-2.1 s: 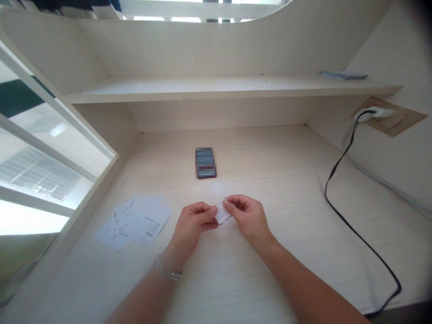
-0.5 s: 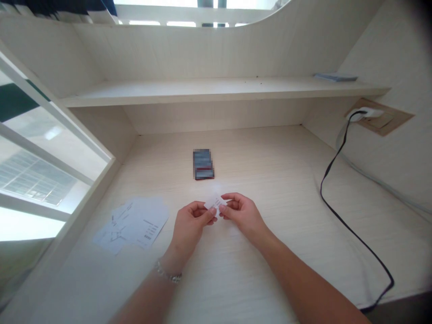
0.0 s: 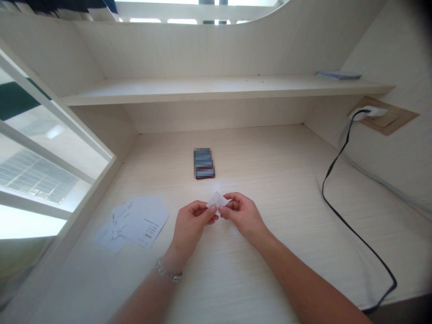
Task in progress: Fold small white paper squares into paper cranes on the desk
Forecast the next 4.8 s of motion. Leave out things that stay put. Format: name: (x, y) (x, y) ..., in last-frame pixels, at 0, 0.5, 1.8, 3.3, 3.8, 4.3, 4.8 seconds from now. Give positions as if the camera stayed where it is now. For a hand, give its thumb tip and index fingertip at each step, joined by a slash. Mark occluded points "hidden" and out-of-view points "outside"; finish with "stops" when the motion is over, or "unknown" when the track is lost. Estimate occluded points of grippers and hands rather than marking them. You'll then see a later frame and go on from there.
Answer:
small folded white printed paper: (217, 202) (217, 202) (214, 203) (216, 222) (217, 223) (218, 226) (219, 222)
left hand: (217, 210)/(215, 210) (217, 209)/(216, 211) (213, 206)/(213, 205) (215, 215)/(216, 212) (217, 218)/(218, 216) (217, 221)/(219, 219) (213, 212)/(219, 207)
right hand: (220, 208)/(223, 199) (219, 213)/(221, 200) (218, 208)/(219, 214) (218, 216)/(216, 211) (219, 218)/(216, 216) (219, 220)/(218, 219) (220, 217)/(219, 215)

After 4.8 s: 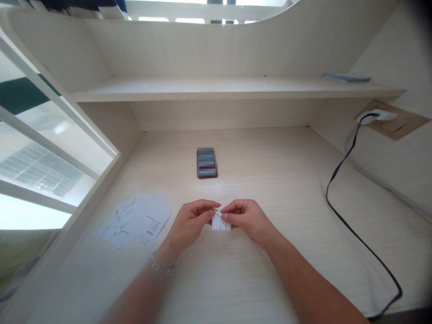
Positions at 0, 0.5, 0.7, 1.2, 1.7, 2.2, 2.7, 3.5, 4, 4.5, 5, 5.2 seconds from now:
small folded white printed paper: (221, 221) (219, 219) (220, 219) (217, 222) (217, 222) (218, 220) (216, 222) (213, 219) (216, 220) (215, 218) (217, 224) (198, 207)
left hand: (216, 211)/(221, 207) (218, 212)/(216, 203) (218, 213)/(216, 204) (218, 212)/(216, 204) (217, 212)/(214, 203) (218, 209)/(218, 208) (217, 210)/(217, 214) (214, 207)/(213, 211) (216, 210)/(217, 213) (216, 208)/(217, 211) (216, 209)/(216, 213) (199, 197)/(199, 200)
right hand: (222, 217)/(221, 214) (220, 215)/(218, 213) (220, 217)/(219, 215) (219, 216)/(219, 215) (217, 215)/(220, 213) (221, 212)/(222, 211) (220, 215)/(219, 220) (220, 215)/(220, 220) (220, 214)/(219, 219) (222, 213)/(220, 218) (224, 220)/(227, 223) (225, 216)/(226, 219)

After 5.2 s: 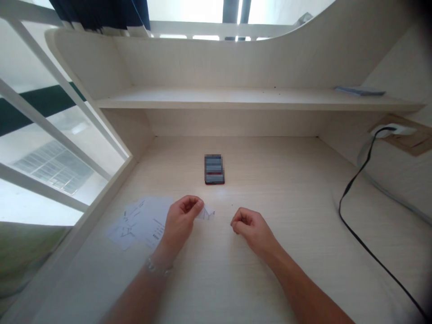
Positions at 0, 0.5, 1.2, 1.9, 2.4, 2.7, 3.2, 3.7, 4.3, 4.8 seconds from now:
small folded white printed paper: (205, 213) (224, 236) (234, 211) (226, 218) (225, 223) (225, 226) (228, 226) (229, 227) (227, 230) (225, 227)
left hand: (207, 203)/(206, 206) (221, 226)/(224, 229) (224, 220)/(226, 213) (230, 224)/(232, 224) (229, 220)/(229, 218) (229, 224)/(228, 222) (227, 223)/(229, 226) (226, 225)/(229, 229) (228, 227)/(232, 224) (227, 221)/(226, 217)
right hand: (232, 225)/(233, 229) (229, 226)/(229, 231) (242, 206)/(241, 209) (233, 216)/(232, 213) (231, 218)/(231, 216) (232, 221)/(231, 219) (235, 220)/(232, 216) (237, 220)/(233, 217) (230, 222)/(229, 225) (231, 221)/(227, 222)

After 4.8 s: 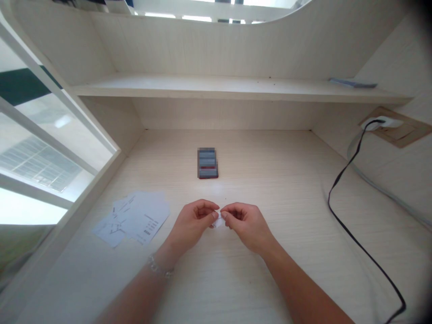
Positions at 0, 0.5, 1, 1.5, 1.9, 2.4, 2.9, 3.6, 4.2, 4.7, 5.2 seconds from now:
small folded white printed paper: (218, 221) (218, 217) (218, 218) (217, 216) (218, 214) (217, 215) (218, 223) (221, 219) (220, 228) (220, 218) (224, 230)
left hand: (219, 214)/(219, 210) (220, 215)/(218, 206) (218, 215)/(214, 206) (215, 213)/(211, 205) (214, 211)/(209, 204) (215, 212)/(211, 205) (218, 221)/(221, 225) (220, 212)/(221, 215) (220, 219)/(221, 224) (217, 210)/(218, 213) (215, 227)/(220, 235)
right hand: (224, 214)/(220, 216) (221, 215)/(219, 214) (223, 215)/(223, 211) (223, 213)/(224, 218) (228, 203)/(225, 213) (224, 211)/(222, 217) (223, 220)/(221, 226) (227, 214)/(224, 218) (229, 225)/(226, 228) (227, 212)/(224, 215) (231, 223)/(229, 225)

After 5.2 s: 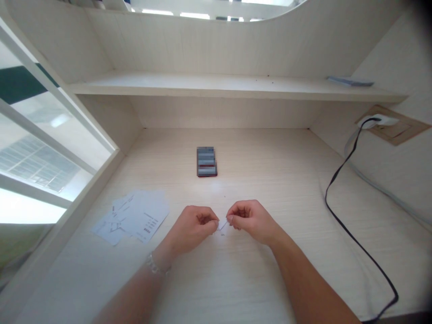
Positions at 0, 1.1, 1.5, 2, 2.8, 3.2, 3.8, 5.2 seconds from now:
small folded white printed paper: (223, 227) (219, 206) (217, 202) (217, 202) (220, 208) (222, 208) (219, 215) (220, 206)
left hand: (214, 224)/(219, 232) (217, 205)/(218, 207) (216, 203)/(217, 203) (217, 205)/(216, 204) (221, 209)/(220, 209) (222, 211)/(222, 201) (219, 207)/(220, 203) (215, 209)/(215, 206)
right hand: (230, 220)/(228, 222) (217, 215)/(226, 209) (225, 205)/(223, 196) (223, 208)/(218, 199) (227, 201)/(225, 204) (229, 205)/(223, 205) (224, 208)/(219, 207) (227, 204)/(227, 207)

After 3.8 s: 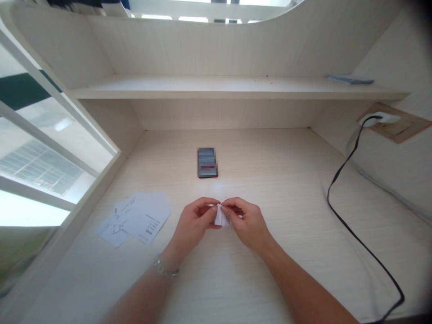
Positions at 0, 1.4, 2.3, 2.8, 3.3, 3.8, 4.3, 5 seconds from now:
small folded white printed paper: (221, 216) (221, 208) (223, 209) (216, 209) (212, 211) (215, 214) (219, 212) (218, 215)

